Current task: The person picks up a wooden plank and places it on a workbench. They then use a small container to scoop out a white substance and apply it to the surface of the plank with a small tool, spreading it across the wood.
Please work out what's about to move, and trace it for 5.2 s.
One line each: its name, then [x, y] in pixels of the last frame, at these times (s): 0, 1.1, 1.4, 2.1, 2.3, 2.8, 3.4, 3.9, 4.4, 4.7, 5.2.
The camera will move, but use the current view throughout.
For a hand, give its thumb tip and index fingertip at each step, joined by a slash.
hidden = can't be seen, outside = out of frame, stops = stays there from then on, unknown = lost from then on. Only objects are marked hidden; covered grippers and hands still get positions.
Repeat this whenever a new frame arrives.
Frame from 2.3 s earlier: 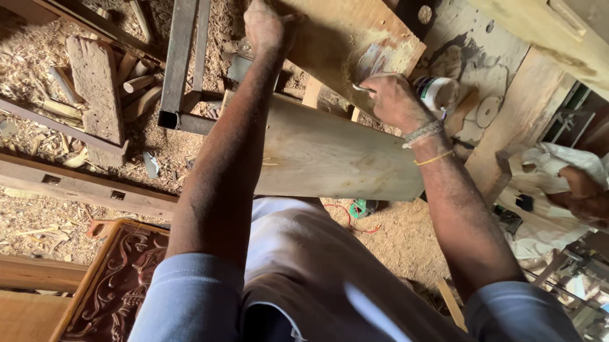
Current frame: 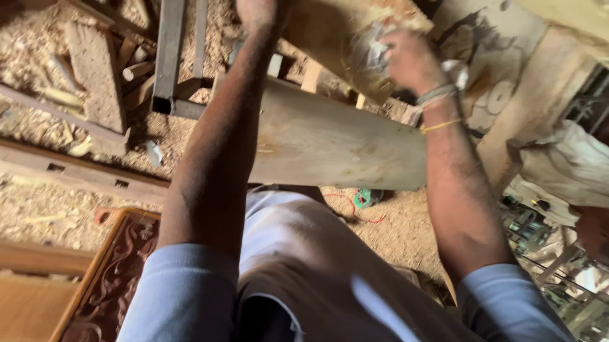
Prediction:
small red putty scraper: [385, 40] [396, 26] [368, 74] [358, 71] [422, 31] [393, 61] [401, 27] [417, 45] [385, 77] [398, 28] [385, 56]
right hand: [393, 64]/[378, 53] [405, 41]/[394, 26] [377, 78]/[371, 73] [369, 76]/[359, 71] [420, 37]/[415, 32] [402, 78]/[395, 73] [407, 63]/[401, 34] [424, 58]/[412, 44] [397, 87]/[385, 78] [407, 40]/[400, 28] [395, 67]/[383, 52]

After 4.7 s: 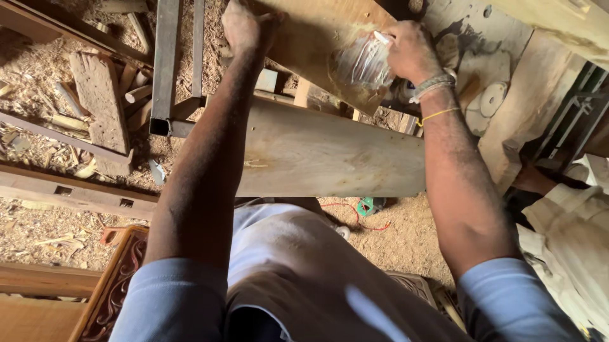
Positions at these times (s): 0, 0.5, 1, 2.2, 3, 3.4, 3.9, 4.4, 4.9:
small red putty scraper: [384, 38] [372, 66] [386, 72] [354, 87] [389, 41] [376, 74] [356, 88] [361, 101] [399, 53]
right hand: [394, 49]/[386, 38] [383, 76]/[370, 62] [393, 86]/[379, 72] [368, 86]/[356, 81] [394, 61]/[387, 46] [390, 84]/[375, 72] [374, 95]/[366, 97] [378, 108]/[364, 87] [402, 66]/[397, 59]

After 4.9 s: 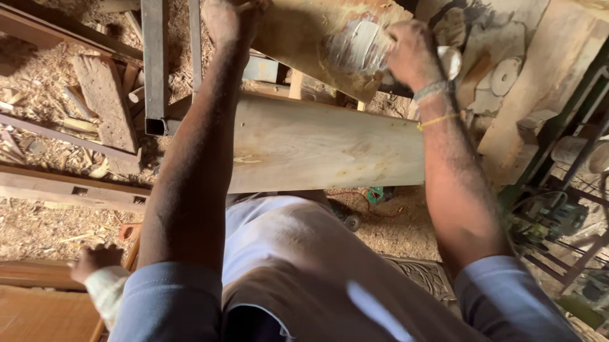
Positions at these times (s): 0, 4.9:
small red putty scraper: [388, 38] [345, 79]
right hand: [392, 52]/[387, 44] [365, 80]/[362, 80]

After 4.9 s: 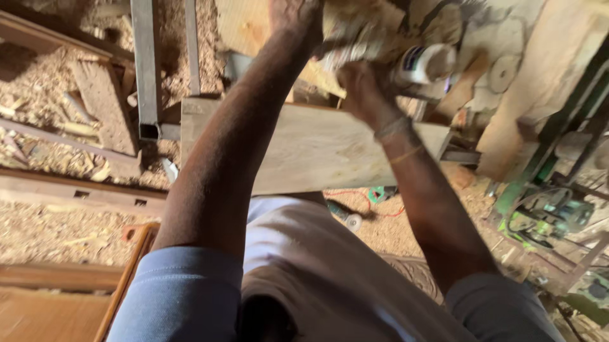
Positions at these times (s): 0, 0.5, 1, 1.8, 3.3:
small red putty scraper: [341, 76] [333, 87] [349, 65] [366, 47] [352, 78]
right hand: [360, 77]/[357, 77] [343, 98]/[338, 74] [357, 82]/[352, 75] [378, 62]/[363, 45] [363, 83]/[355, 66]

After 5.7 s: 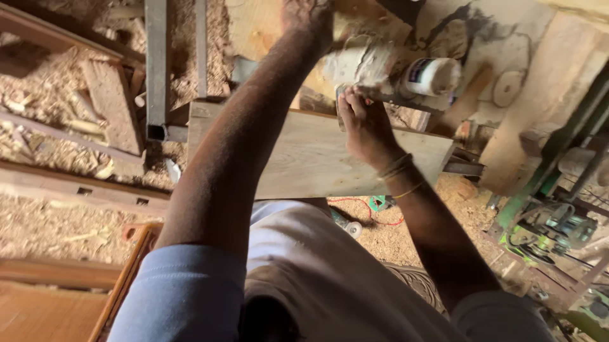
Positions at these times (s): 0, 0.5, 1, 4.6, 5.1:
small red putty scraper: [342, 106] [348, 96] [336, 82] [440, 230] [433, 214]
left hand: [335, 42]/[325, 6] [341, 38]/[327, 8] [336, 39]/[327, 9] [169, 128]/[121, 92] unknown
right hand: [351, 120]/[339, 101] [360, 101]/[354, 98] [346, 92]/[339, 88] [450, 248]/[449, 233] [441, 230]/[438, 214]

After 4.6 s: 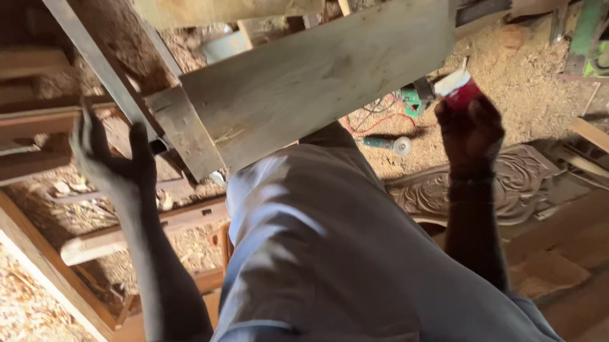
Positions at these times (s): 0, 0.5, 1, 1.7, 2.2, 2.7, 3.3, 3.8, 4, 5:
small red putty scraper: [459, 91] [452, 81] [466, 102] [432, 101] [416, 79] [405, 77] [417, 65] [379, 75] [373, 81] [427, 73]
right hand: [478, 105]/[472, 89] [469, 93]/[460, 78] [484, 125]/[483, 110] [432, 113]/[437, 96] [419, 86]/[416, 69] [412, 90]/[405, 73] [419, 80]/[415, 58] [380, 82]/[372, 79] [383, 82]/[373, 76] [433, 89]/[428, 65]

